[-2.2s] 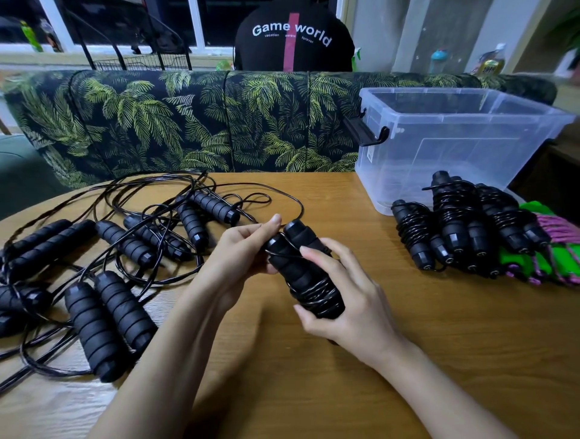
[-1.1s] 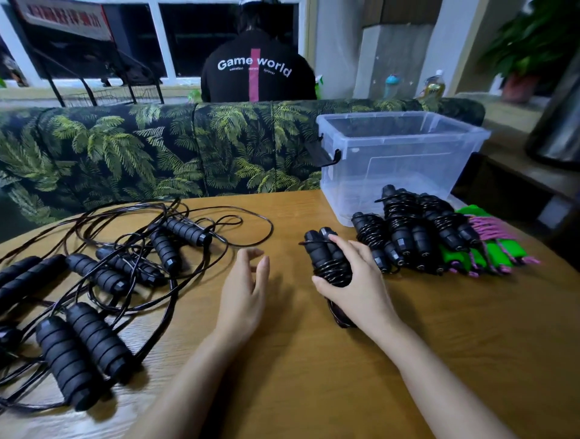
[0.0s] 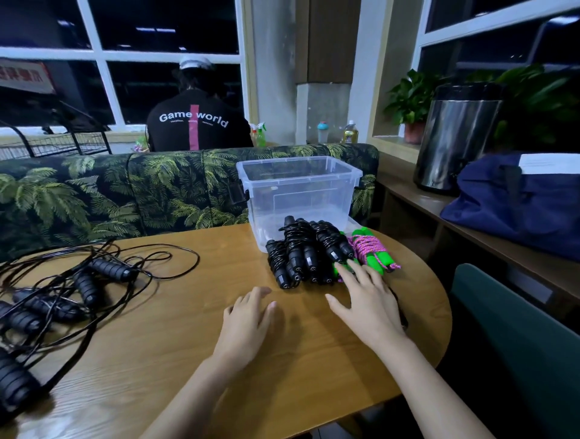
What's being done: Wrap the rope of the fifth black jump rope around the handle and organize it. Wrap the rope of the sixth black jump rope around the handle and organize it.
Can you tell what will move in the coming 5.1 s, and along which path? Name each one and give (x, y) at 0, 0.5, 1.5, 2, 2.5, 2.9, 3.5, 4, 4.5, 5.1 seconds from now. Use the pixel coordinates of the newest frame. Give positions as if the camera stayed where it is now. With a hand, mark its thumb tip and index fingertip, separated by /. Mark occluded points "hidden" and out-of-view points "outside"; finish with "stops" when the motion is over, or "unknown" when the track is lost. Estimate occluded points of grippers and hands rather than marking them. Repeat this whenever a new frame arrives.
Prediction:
black jump rope with foam handles: (100, 278) (100, 278) (124, 266) (158, 321) (175, 321) (165, 349) (177, 341) (179, 362) (171, 350) (171, 356)
left hand: (273, 300)/(271, 291) (137, 298)/(135, 284) (121, 285)/(113, 278) (158, 317)/(154, 328) (170, 357)/(174, 301) (144, 383)/(174, 324) (157, 367)/(190, 314) (190, 280)/(197, 266) (201, 261)/(202, 258) (184, 255)/(185, 235)
right hand: (327, 291)/(337, 259) (168, 301)/(166, 271) (154, 289)/(156, 268) (179, 344)/(179, 322) (241, 303)/(208, 285) (214, 325)/(227, 321) (226, 309)/(225, 304) (230, 278)/(237, 255) (228, 264)/(219, 257) (189, 252)/(195, 257)

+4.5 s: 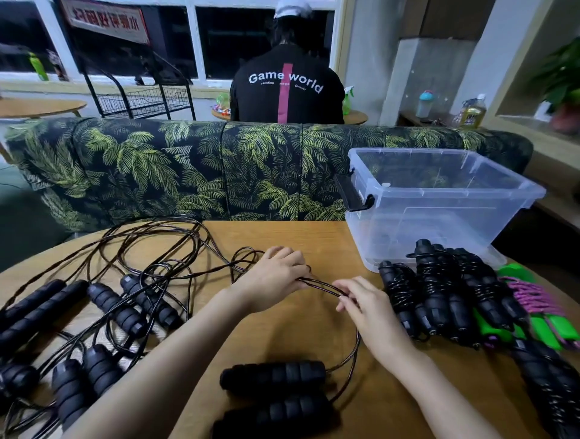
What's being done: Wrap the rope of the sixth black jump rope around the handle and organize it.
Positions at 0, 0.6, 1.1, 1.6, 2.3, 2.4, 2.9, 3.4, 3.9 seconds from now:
black jump rope with foam handles: (275, 396) (281, 419) (285, 427) (286, 409) (288, 411) (287, 412) (288, 420) stops
left hand: (308, 281)/(307, 274) (295, 278)/(296, 249) (278, 281)/(279, 275) (244, 271)/(256, 240) (251, 268)/(250, 271) (258, 270)/(259, 272) (247, 265)/(247, 266) (224, 256)/(225, 260) (212, 268)/(223, 263)
right hand: (344, 295)/(332, 283) (300, 274)/(306, 280) (325, 273)/(331, 287) (331, 274)/(336, 280) (328, 282)/(324, 268) (302, 287)/(303, 251) (320, 278)/(317, 267) (318, 269)/(314, 268) (309, 274)/(309, 277)

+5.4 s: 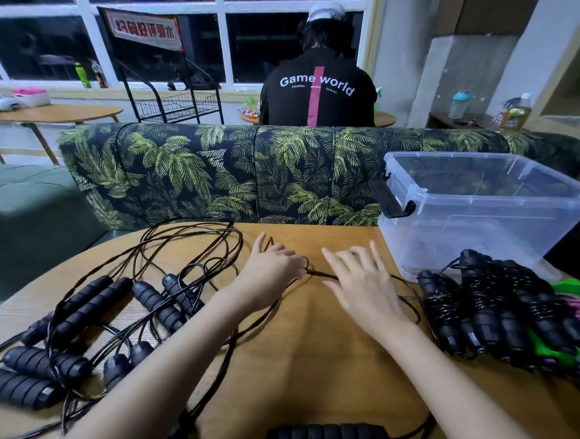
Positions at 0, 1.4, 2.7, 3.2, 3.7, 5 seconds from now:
black jump rope with foam handles: (327, 432) (327, 431) (328, 433) (328, 435) (328, 433) outside
left hand: (301, 268)/(298, 272) (254, 213)/(258, 208) (277, 224)/(282, 221) (251, 272)/(245, 273) (268, 226)/(264, 224) outside/(319, 430)
right hand: (329, 279)/(332, 255) (333, 241)/(340, 255) (342, 254)/(344, 249) (329, 265)/(334, 275) (334, 262)/(341, 279) outside

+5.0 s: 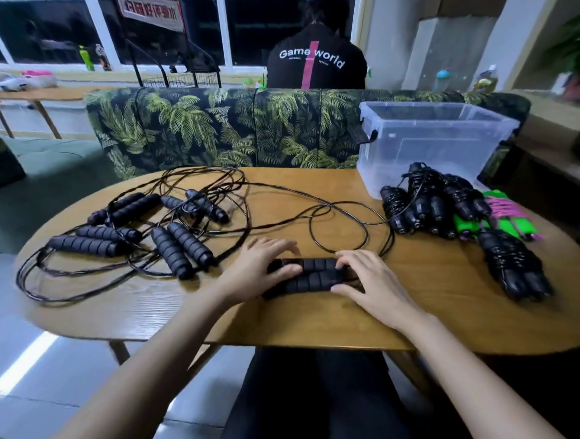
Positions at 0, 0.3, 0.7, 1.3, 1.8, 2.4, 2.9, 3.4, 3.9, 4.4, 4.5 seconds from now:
black jump rope with foam handles: (304, 275) (308, 276) (310, 276) (295, 252) (296, 250) (305, 240) (307, 243) (307, 243) (307, 242) (300, 244) (304, 256)
left hand: (302, 267)/(299, 254) (295, 297)/(295, 276) (292, 293)/(292, 274) (283, 267)/(281, 249) (284, 265)/(280, 252) (295, 258)/(291, 247) (309, 244)/(289, 255) (295, 258)/(292, 248) (298, 258)/(291, 243) (286, 262)/(278, 245) (286, 269)/(278, 249)
right hand: (331, 285)/(335, 269) (348, 280)/(351, 284) (354, 281)/(357, 286) (337, 261)/(339, 250) (355, 265)/(367, 265) (303, 262)/(309, 276) (284, 288)/(293, 291) (320, 278)/(331, 286) (354, 265)/(365, 273) (340, 233)/(352, 249) (326, 221)/(339, 236)

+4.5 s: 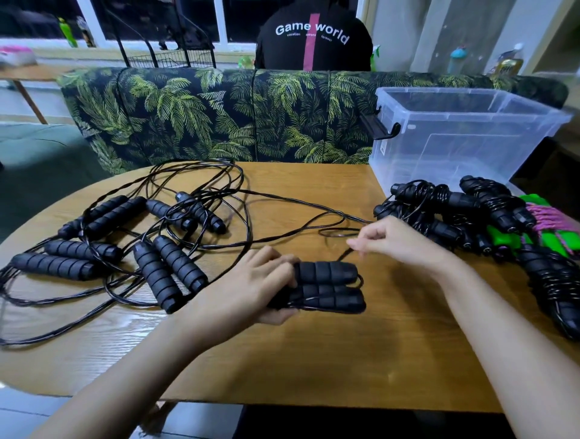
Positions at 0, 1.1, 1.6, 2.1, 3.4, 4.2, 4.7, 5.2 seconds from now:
black jump rope with foam handles: (319, 287) (317, 232) (300, 233) (282, 235) (288, 229) (270, 217) (304, 260) (285, 224)
left hand: (298, 307)/(287, 282) (302, 251)/(302, 199) (311, 250)/(289, 211) (285, 252)/(270, 212) (305, 258)/(268, 203) (280, 233)/(258, 195) (310, 281)/(295, 220) (292, 247)/(256, 205)
right hand: (345, 241)/(360, 258) (308, 263)/(303, 256) (310, 274)/(300, 263) (343, 258)/(352, 270) (323, 281)/(324, 284) (345, 259)/(357, 265) (317, 204)/(331, 222) (307, 222)/(307, 245)

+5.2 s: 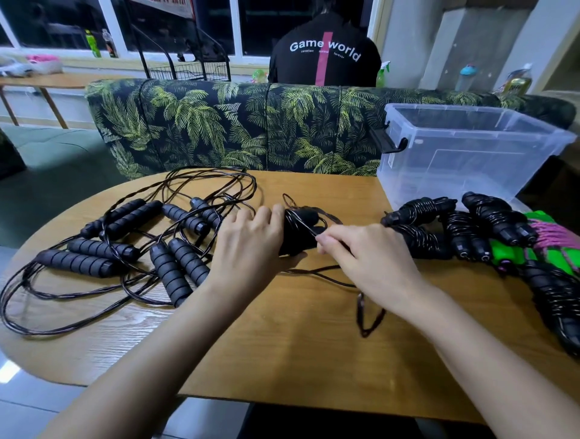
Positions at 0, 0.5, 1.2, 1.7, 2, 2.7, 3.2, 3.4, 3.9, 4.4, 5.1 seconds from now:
black jump rope with foam handles: (295, 231) (300, 226) (317, 247) (333, 227) (329, 226) (346, 227) (347, 231) (351, 232) (378, 223) (367, 231) (346, 207)
left hand: (301, 253)/(268, 213) (320, 247)/(290, 220) (322, 232)/(289, 182) (342, 262)/(316, 218) (334, 255)/(313, 222) (344, 281)/(308, 241) (336, 261)/(307, 235) (318, 251)/(305, 208) (252, 203)/(259, 187) (259, 219)/(283, 190) (329, 219)/(341, 217)
right hand: (317, 230)/(316, 252) (301, 260)/(298, 262) (316, 265)/(312, 218) (345, 240)/(341, 227) (341, 235)/(339, 223) (345, 241)/(344, 203) (348, 247)/(350, 208) (354, 245)/(354, 209) (382, 231)/(380, 198) (373, 240)/(369, 207) (356, 219)/(362, 184)

